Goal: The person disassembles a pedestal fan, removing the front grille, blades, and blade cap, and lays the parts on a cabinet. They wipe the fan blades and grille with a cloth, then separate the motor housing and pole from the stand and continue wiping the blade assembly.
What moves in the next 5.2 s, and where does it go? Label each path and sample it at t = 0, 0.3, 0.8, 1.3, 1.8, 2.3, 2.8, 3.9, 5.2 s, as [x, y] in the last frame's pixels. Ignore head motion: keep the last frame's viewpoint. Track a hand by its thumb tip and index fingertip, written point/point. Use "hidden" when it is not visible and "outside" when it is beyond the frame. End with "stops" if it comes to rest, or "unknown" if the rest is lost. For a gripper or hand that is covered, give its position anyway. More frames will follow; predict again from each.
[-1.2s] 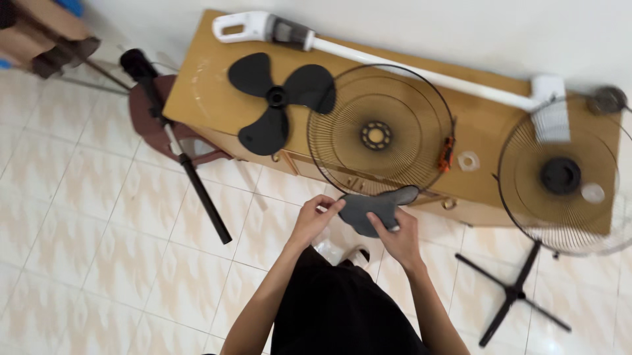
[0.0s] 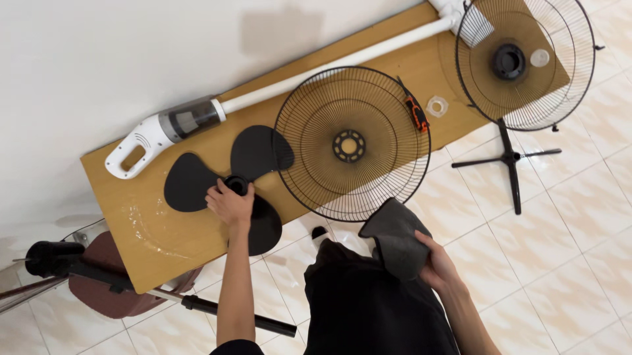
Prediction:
black three-blade fan propeller: [235, 187] [226, 211] [296, 290] [478, 271] [545, 222] [588, 204] [546, 175] [433, 171] [553, 230]
gray and yellow cloth: [397, 237] [410, 238] [426, 204] [449, 178] [483, 151] [553, 167] [485, 120] [436, 180] [485, 147]
left hand: [250, 184]/[219, 179] [240, 208]/[212, 203] [288, 251]/[249, 249] [400, 218]/[381, 196] [449, 198]/[438, 168] [470, 195]/[476, 158] [448, 169]/[442, 137] [393, 167]/[371, 140] [457, 193]/[457, 157]
right hand: [418, 233]/[404, 232] [428, 230]/[412, 230] [444, 198]/[433, 186] [424, 212]/[423, 191] [442, 186]/[444, 159] [477, 149]/[481, 155] [471, 152]/[475, 121] [456, 168]/[453, 167] [460, 162]/[473, 124]

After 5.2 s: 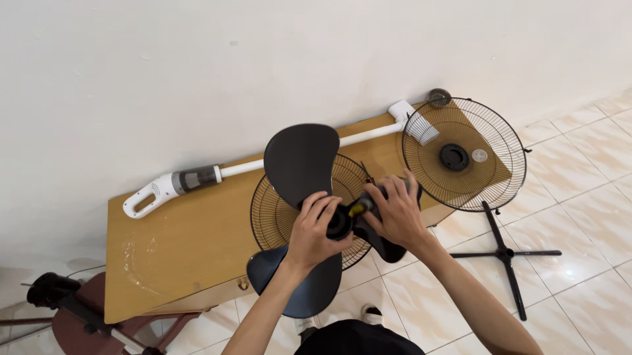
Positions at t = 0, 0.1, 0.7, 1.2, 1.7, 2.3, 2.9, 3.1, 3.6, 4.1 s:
black three-blade fan propeller: [336, 221] [338, 217] [327, 210] [324, 210] [329, 208] [333, 202] [325, 205] [323, 203] [334, 210] [332, 214]
gray and yellow cloth: [377, 201] [372, 201] [380, 207] [380, 185] [382, 176] [362, 172] [361, 192] [381, 182] [383, 172] [359, 192]
left hand: [348, 231]/[339, 199] [350, 227]/[340, 196] [341, 219]/[328, 191] [338, 217]/[323, 190] [343, 215]/[328, 188] [347, 211]/[331, 183] [339, 211]/[323, 185] [339, 208]/[321, 183] [349, 217]/[333, 191] [347, 222]/[332, 195]
right hand: [361, 212]/[365, 184] [359, 209]/[361, 179] [383, 214]/[385, 192] [381, 197]/[382, 175] [384, 188]/[390, 172] [368, 182]/[368, 165] [369, 203]/[369, 185] [384, 194]/[390, 178] [385, 184]/[390, 169] [362, 206]/[364, 186]

